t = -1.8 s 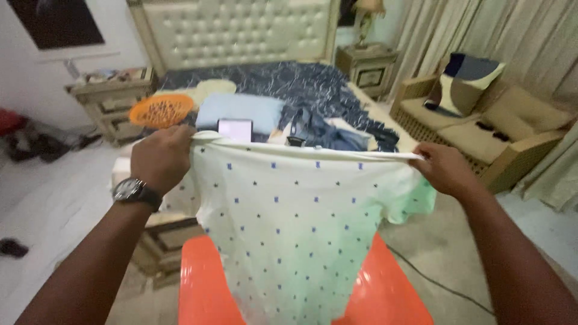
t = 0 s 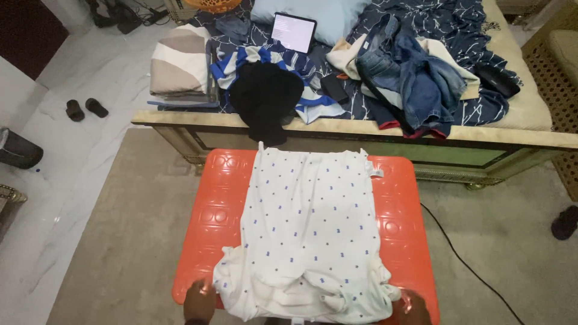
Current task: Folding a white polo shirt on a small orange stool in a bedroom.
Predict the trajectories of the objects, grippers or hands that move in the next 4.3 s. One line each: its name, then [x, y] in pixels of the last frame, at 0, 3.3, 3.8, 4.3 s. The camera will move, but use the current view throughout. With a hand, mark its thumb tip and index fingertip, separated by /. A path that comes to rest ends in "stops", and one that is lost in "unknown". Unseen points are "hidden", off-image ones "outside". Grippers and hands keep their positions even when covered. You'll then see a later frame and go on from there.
white polo shirt with blue pattern: [309, 237] [299, 206] [296, 168] [286, 136]
left hand: [213, 292]/[203, 286] [226, 255]/[223, 248] [246, 191]/[245, 187] [267, 158]/[270, 144]

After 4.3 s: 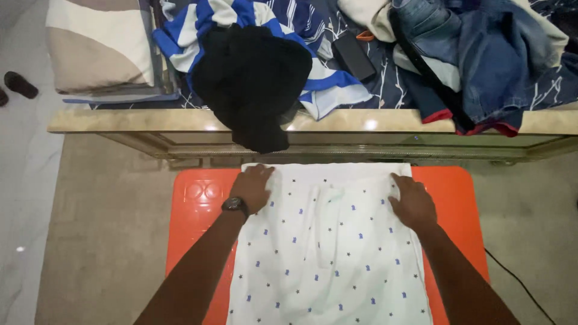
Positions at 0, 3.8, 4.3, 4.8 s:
white polo shirt with blue pattern: [328, 257] outside [322, 311] [322, 272]

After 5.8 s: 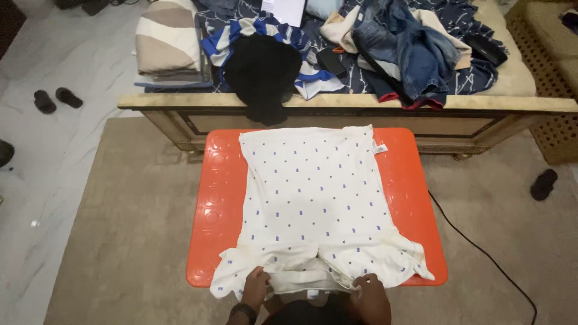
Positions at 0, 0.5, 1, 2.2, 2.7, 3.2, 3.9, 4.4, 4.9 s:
left hand: [268, 274]/[272, 273] [263, 274]/[266, 266] [289, 293]/[275, 297] [273, 281]/[281, 275] [274, 289]/[276, 279] [279, 285]/[283, 280] [274, 294]/[282, 289] [271, 285]/[276, 280] [257, 313]/[254, 314]
right hand: [354, 290]/[355, 281] [330, 287]/[324, 273] [338, 298]/[334, 293] [331, 289]/[340, 276] [338, 288]/[344, 278] [351, 271]/[349, 270] [366, 279]/[360, 277] [374, 269]/[366, 266] [355, 303]/[359, 304]

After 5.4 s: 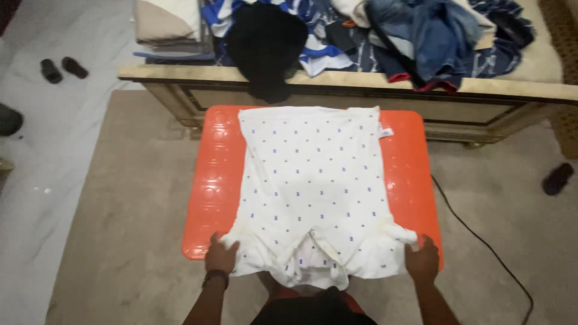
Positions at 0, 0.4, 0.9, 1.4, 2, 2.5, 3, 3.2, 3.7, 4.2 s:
white polo shirt with blue pattern: [313, 194] [315, 191] [315, 190] [320, 190] [319, 192] [320, 190] [318, 189] [317, 189] [322, 189] [324, 190]
left hand: [236, 244]/[216, 235] [228, 235]/[216, 237] [229, 239]/[217, 242] [233, 236]/[224, 240] [278, 224]/[272, 215] [280, 273]/[282, 256] [286, 270]/[283, 254] [283, 278]/[282, 266] [280, 283]/[274, 267] [297, 285]/[293, 279]
right hand: [407, 244]/[422, 238] [413, 240]/[421, 243] [409, 240]/[420, 242] [414, 243]/[415, 250] [407, 240]/[406, 240] [412, 242]/[415, 243] [352, 237]/[345, 243] [302, 255]/[301, 251] [299, 261]/[302, 262] [297, 268]/[298, 269]

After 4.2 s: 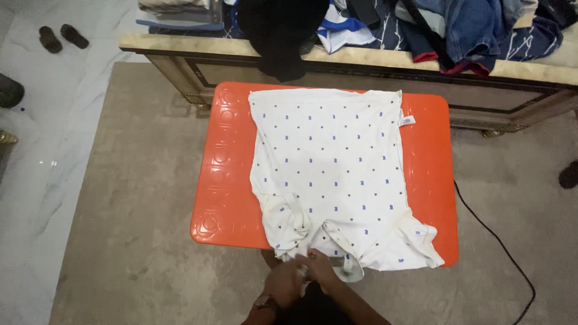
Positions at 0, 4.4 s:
white polo shirt with blue pattern: [331, 179] [373, 178]
left hand: [299, 274]/[296, 268] [467, 124]/[473, 120]
right hand: [300, 257]/[301, 257] [341, 243]/[335, 237]

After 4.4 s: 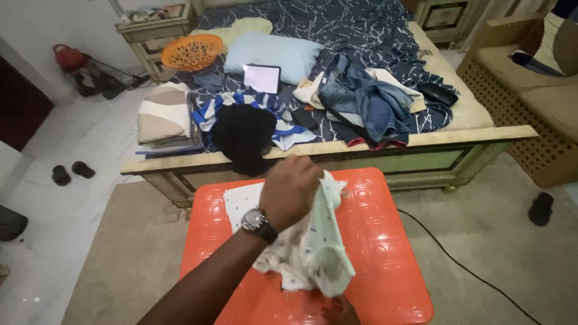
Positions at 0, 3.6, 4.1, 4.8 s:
white polo shirt with blue pattern: [307, 239] [303, 241] [290, 225] [294, 235]
left hand: [316, 182]/[318, 179] [149, 231]/[153, 231] [213, 198]/[209, 193] [218, 207]/[212, 209]

